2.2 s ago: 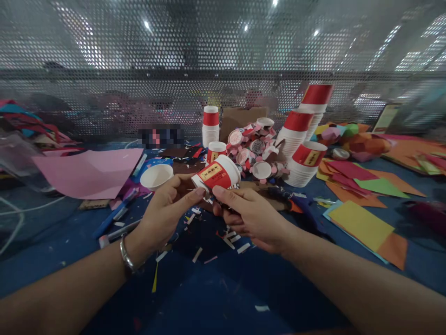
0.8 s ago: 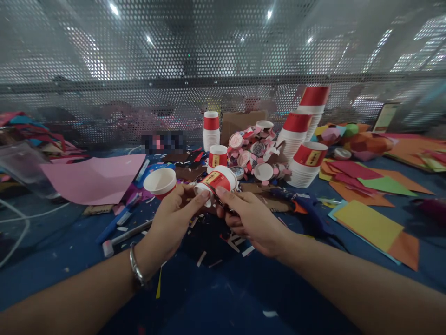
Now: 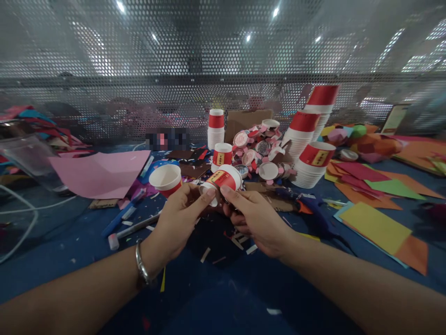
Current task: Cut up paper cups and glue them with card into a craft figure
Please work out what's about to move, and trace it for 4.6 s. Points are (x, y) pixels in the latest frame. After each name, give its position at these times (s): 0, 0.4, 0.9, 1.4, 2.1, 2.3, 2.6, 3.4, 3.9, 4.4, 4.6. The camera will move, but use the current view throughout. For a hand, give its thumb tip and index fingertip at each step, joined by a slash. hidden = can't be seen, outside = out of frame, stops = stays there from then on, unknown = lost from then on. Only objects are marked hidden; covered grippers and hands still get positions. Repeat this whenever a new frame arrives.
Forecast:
red and white paper cup: (222, 181) (221, 179) (221, 176) (220, 175) (223, 175) stops
left hand: (219, 189)/(212, 194) (218, 189)/(211, 192) (218, 189)/(209, 187) (217, 189)/(209, 183) (216, 202)/(209, 186) (218, 203)/(210, 184) (210, 183)/(209, 179) (211, 184)/(210, 167) (212, 186)/(209, 166) (216, 193)/(210, 168) (209, 183)/(213, 172)

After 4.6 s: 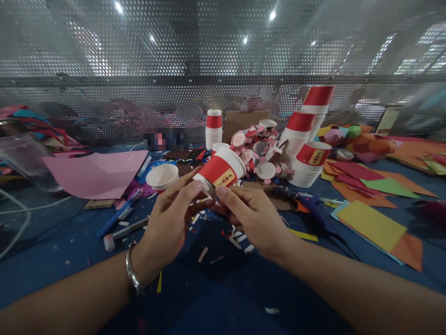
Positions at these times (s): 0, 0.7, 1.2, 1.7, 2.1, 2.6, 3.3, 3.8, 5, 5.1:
left hand: (206, 182)/(210, 171) (209, 188)/(205, 165) (213, 197)/(207, 165) (212, 187)/(208, 164) (216, 198)/(209, 168) (210, 182)/(216, 172) (217, 194)/(208, 167) (217, 197)/(208, 168) (214, 187)/(215, 168) (214, 188)/(214, 168)

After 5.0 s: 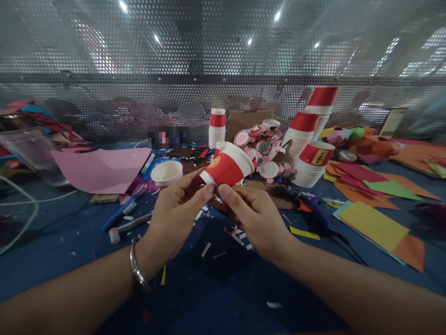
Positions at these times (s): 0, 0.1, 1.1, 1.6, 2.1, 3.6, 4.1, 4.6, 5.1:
left hand: (219, 182)/(220, 164) (219, 183)/(219, 164) (219, 187)/(213, 165) (215, 188)/(208, 160) unknown

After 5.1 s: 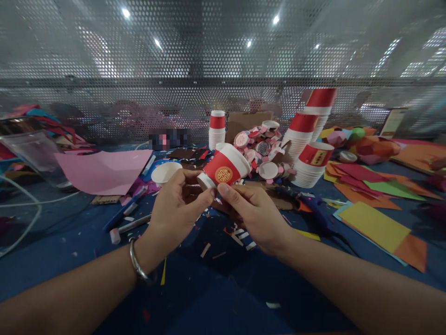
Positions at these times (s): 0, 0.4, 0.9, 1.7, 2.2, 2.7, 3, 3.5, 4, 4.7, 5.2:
red and white paper cup: (224, 169) (223, 169) (222, 169) (220, 171) (219, 173) (216, 186) (218, 183) (216, 178) stops
small metal snips: (217, 198) (218, 200) (218, 199) (220, 198) (218, 198) hidden hidden hidden hidden (214, 189) (215, 188)
left hand: (218, 190)/(207, 177) (216, 189)/(205, 177) (217, 192)/(206, 180) (216, 190)/(204, 182) (215, 192)/(205, 182) (213, 192)/(203, 176) (216, 203)/(210, 179) (216, 187)/(211, 176) (221, 189)/(218, 180) (218, 192)/(206, 177) (220, 194)/(207, 178)
right hand: (218, 184)/(229, 210) (218, 186)/(219, 208) (218, 186)/(222, 210) (219, 183)/(227, 209) (217, 186)/(228, 210) (221, 179)/(229, 205) (220, 179)/(224, 201) (218, 181)/(224, 200) (218, 181)/(226, 198) (215, 191)/(227, 209) (215, 191)/(230, 211)

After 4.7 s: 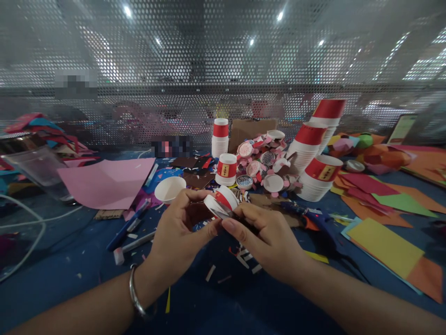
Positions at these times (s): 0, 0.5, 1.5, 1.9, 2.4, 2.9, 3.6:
red and white paper cup: (224, 201) (225, 201) (224, 202) (225, 207) (228, 210) (226, 211) (231, 215)
small metal snips: (222, 214) (223, 213) (234, 214) (237, 197) (236, 192) (236, 195) (248, 189)
white paper cup bottom: hidden hidden (213, 206) (232, 236) (230, 269) stops
left hand: (226, 220)/(213, 200) (228, 221)/(214, 201) (224, 217)/(209, 196) (238, 253)/(234, 230) (235, 257)/(222, 247) (224, 218)/(221, 195) (222, 206)/(214, 193)
right hand: (223, 219)/(235, 235) (223, 219)/(239, 237) (234, 207)/(247, 229) (238, 200)/(246, 219) (236, 199)/(246, 212) (232, 202)/(249, 216) (240, 199)/(256, 209)

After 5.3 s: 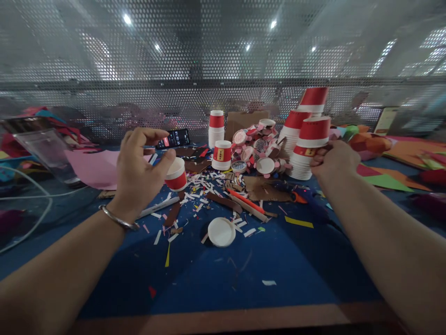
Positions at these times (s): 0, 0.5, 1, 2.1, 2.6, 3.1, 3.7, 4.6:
small metal snips: hidden hidden (254, 145) (240, 155) (243, 153) (247, 150) (241, 153) (216, 177)
red and white paper cup: (175, 174) (176, 173) (208, 169) (208, 170) (218, 174) (218, 173) (214, 169) (207, 158)
left hand: (175, 150)/(168, 136) (186, 175)/(177, 157) (206, 176)/(198, 154) (217, 183)/(205, 162) (226, 199)/(214, 156) (224, 181)/(225, 167) (210, 185)/(214, 154) (212, 174)/(198, 146)

